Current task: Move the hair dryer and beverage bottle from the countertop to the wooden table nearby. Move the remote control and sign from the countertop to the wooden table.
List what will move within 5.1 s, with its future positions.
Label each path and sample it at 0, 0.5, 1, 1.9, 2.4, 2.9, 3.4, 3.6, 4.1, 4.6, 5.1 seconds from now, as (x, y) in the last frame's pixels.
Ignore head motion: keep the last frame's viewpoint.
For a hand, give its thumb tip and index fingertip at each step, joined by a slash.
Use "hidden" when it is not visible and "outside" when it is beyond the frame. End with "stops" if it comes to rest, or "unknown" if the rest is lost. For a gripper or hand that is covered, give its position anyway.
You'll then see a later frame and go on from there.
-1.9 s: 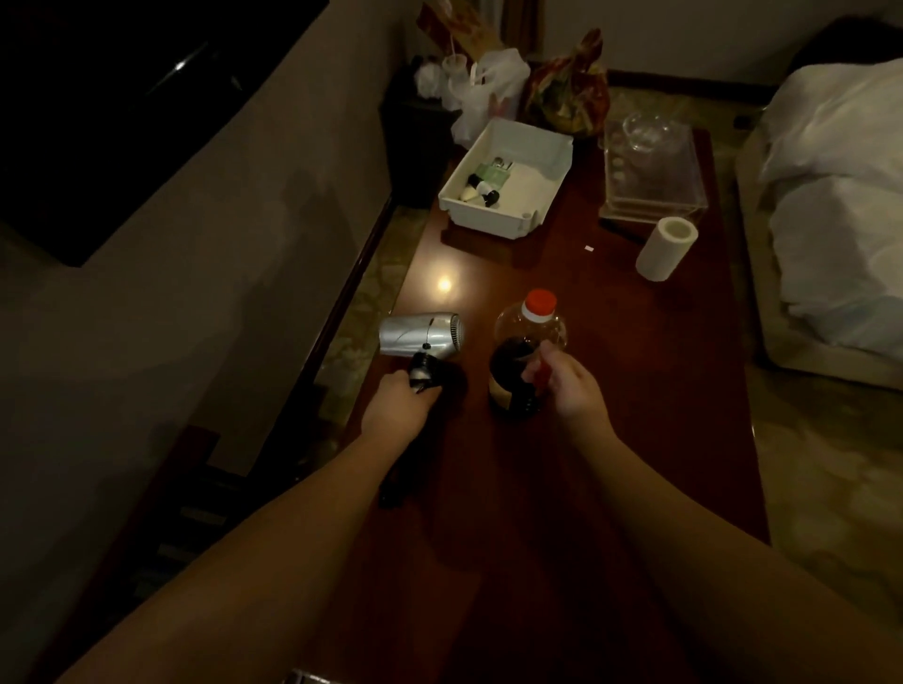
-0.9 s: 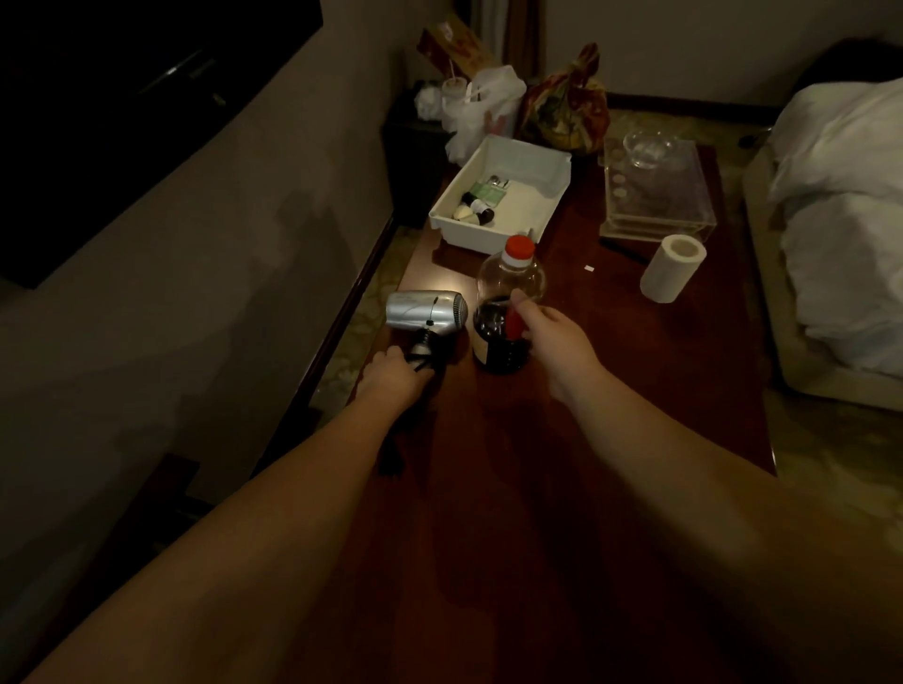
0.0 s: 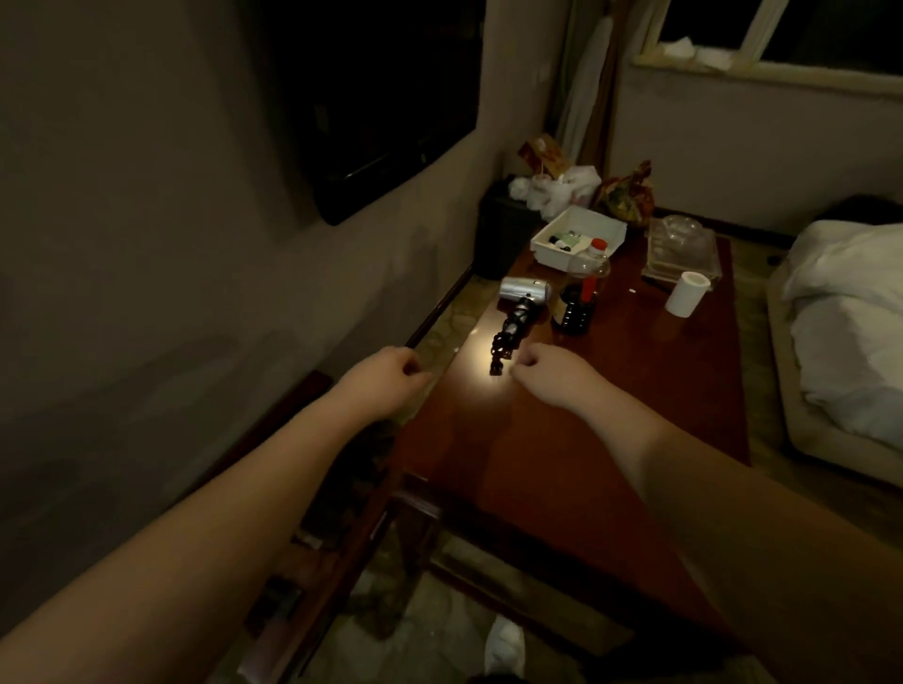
left hand: (432, 368)/(422, 366) (174, 654)/(167, 624) unknown
right hand: (512, 365)/(514, 368) (323, 565)/(334, 533) outside unknown

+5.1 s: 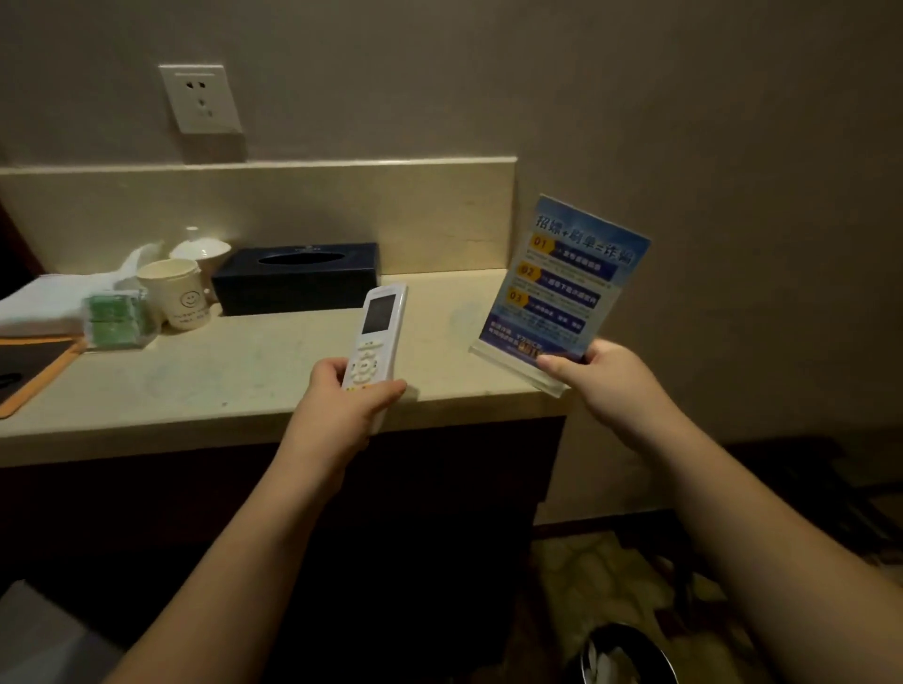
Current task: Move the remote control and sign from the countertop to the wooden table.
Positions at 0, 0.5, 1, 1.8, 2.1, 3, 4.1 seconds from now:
white remote control: (372, 348) (677, 434) outside outside outside outside outside
blue sign in acrylic stand: (562, 293) outside outside outside outside outside outside
left hand: (403, 372)/(364, 357) (676, 468)/(620, 427) outside outside outside outside outside
right hand: (538, 353)/(543, 347) (836, 494)/(843, 487) outside outside outside outside outside

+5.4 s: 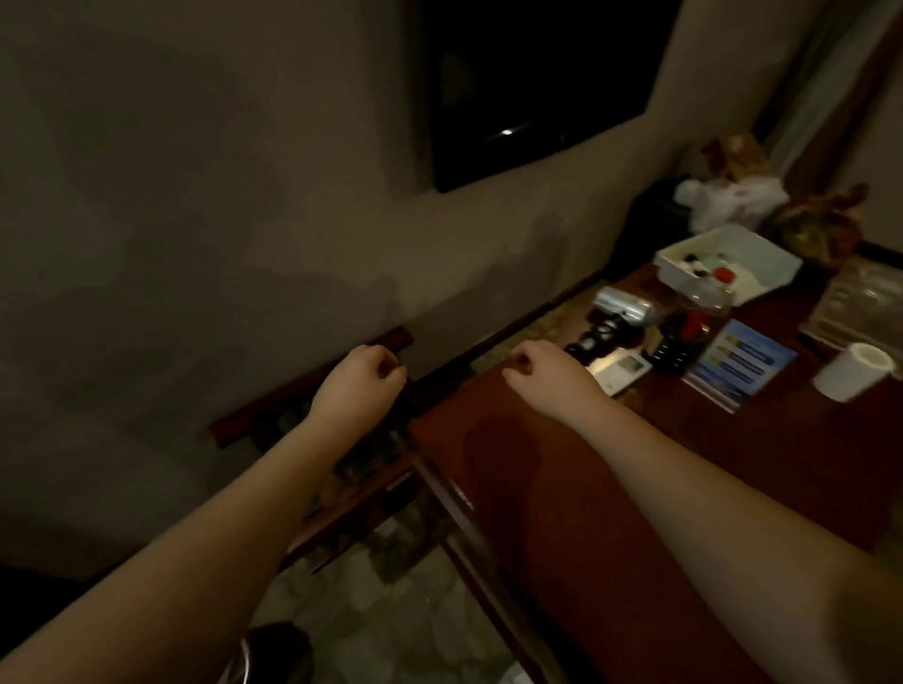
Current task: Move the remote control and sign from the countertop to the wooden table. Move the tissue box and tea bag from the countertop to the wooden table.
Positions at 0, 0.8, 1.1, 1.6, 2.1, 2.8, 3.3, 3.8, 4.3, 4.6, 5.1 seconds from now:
right hand: (501, 362)/(509, 349) outside unknown

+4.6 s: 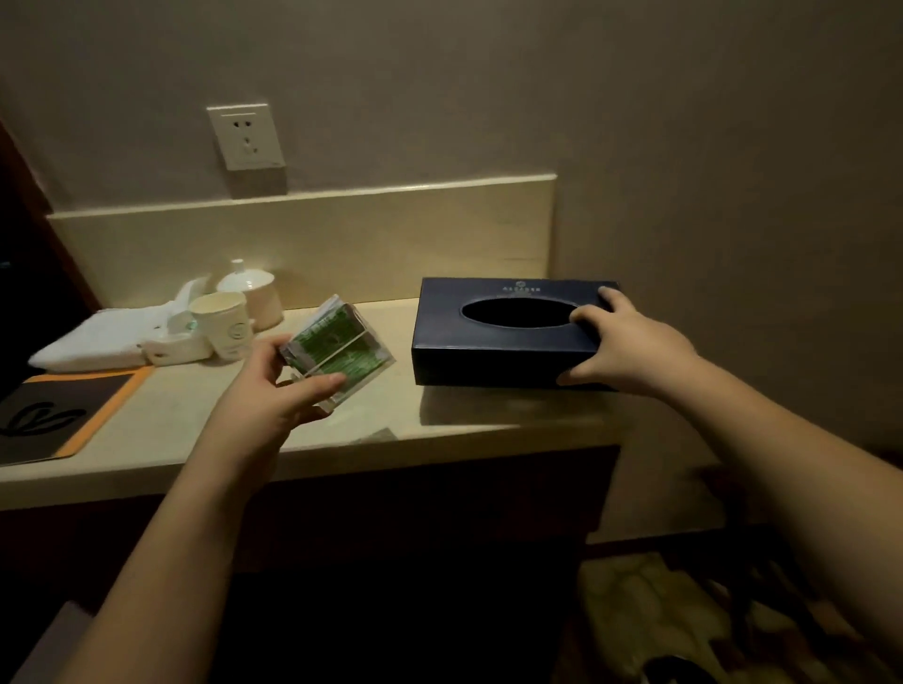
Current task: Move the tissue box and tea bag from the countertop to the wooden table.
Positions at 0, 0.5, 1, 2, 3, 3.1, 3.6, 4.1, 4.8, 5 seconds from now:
dark blue tissue box: (516, 331) outside outside outside outside outside outside outside outside hidden
green tea bags in clear holder: (336, 354) (835, 456) outside outside outside outside outside outside outside hidden
left hand: (339, 379)/(323, 338) (845, 501)/(807, 433) outside outside outside outside outside outside outside (797, 386)/(790, 384)
right hand: (559, 375)/(565, 313) outside outside outside outside outside outside outside outside outside

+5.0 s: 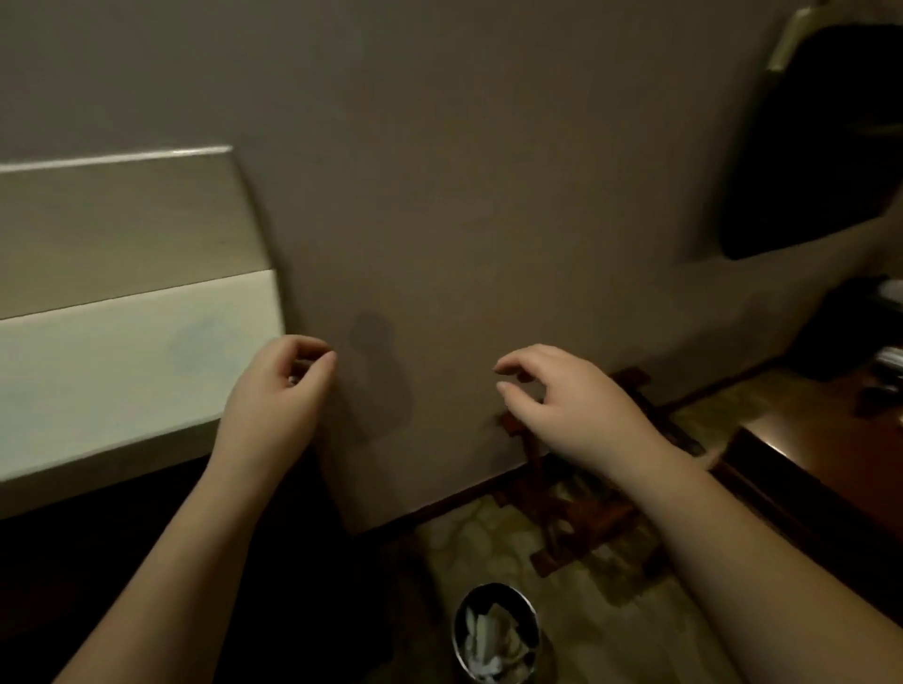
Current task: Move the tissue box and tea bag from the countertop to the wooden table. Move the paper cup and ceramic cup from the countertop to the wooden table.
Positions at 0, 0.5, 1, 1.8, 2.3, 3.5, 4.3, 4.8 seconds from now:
paper cup with smiley print: hidden outside outside outside outside outside (675, 429) (902, 484)
white lidded ceramic cup: hidden outside outside outside outside (39, 301) (834, 504) outside
left hand: (332, 349)/(338, 347) outside outside outside outside outside (687, 454)/(651, 381) outside/(878, 438)
right hand: (495, 376)/(485, 358) (128, 367)/(131, 368) outside outside outside (86, 298)/(78, 317) (884, 535)/(885, 575) outside

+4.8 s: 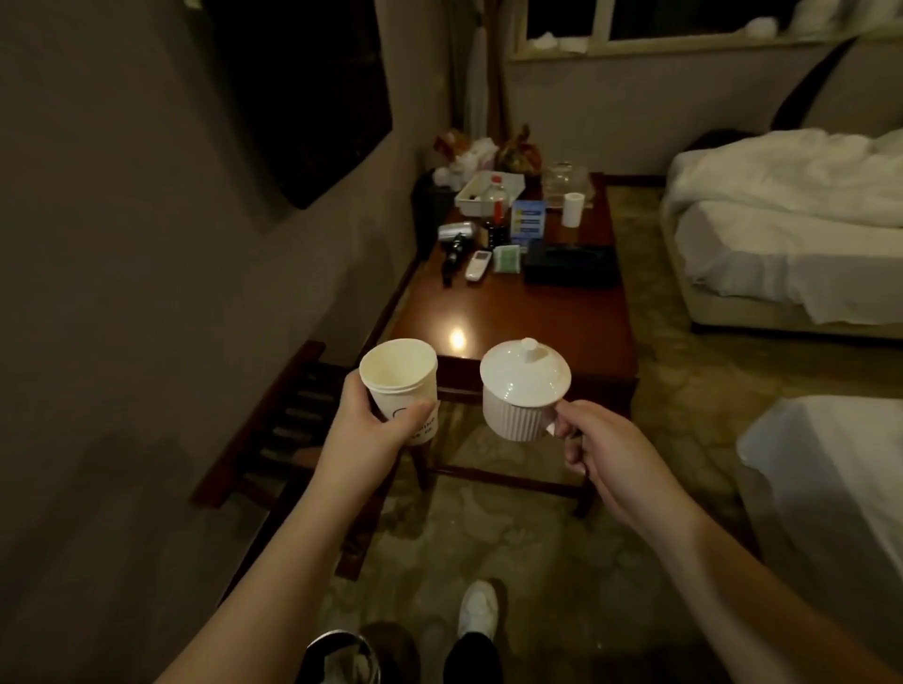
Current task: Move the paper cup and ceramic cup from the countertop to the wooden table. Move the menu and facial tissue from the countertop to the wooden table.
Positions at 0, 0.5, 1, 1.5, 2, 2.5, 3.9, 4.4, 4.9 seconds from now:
paper cup with smiley print: (402, 388) (446, 284) (463, 279) (469, 276) (471, 270) (466, 261) hidden hidden hidden
white lidded ceramic cup: (525, 389) (514, 284) (506, 277) (504, 275) (508, 270) (503, 264) hidden hidden hidden
left hand: (430, 396)/(382, 352) (462, 297)/(435, 275) (473, 291)/(457, 276) (479, 286)/(464, 272) (480, 284)/(459, 270) (448, 295)/(444, 296) unknown
right hand: (560, 402)/(552, 434) (534, 306)/(526, 321) (518, 293)/(511, 304) (513, 289)/(506, 299) (510, 285)/(513, 288) (496, 292)/(499, 294) unknown

